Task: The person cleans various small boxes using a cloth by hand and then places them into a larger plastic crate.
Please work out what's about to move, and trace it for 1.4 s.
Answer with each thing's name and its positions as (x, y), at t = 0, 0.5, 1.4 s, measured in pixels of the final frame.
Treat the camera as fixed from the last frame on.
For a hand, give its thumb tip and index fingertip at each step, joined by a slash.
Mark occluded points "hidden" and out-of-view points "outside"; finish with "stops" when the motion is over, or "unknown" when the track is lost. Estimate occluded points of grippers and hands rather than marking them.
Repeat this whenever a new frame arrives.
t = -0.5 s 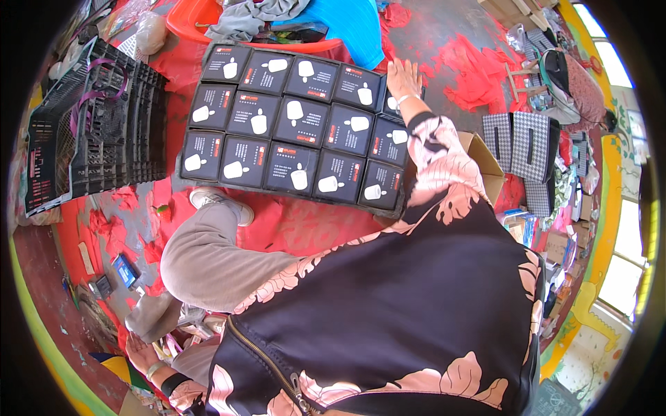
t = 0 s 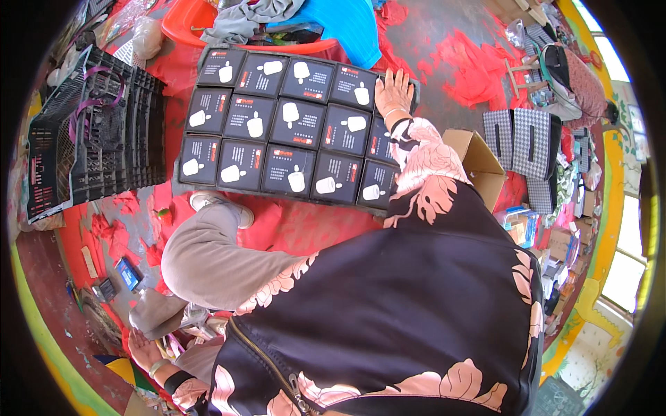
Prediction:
gray cleaning cloth: (156, 313) (155, 326) outside
left hand: (128, 337)/(131, 329) (131, 358)/(131, 348) outside
right hand: (379, 81)/(392, 69) (418, 68)/(437, 58) (211, 394)/(172, 396)

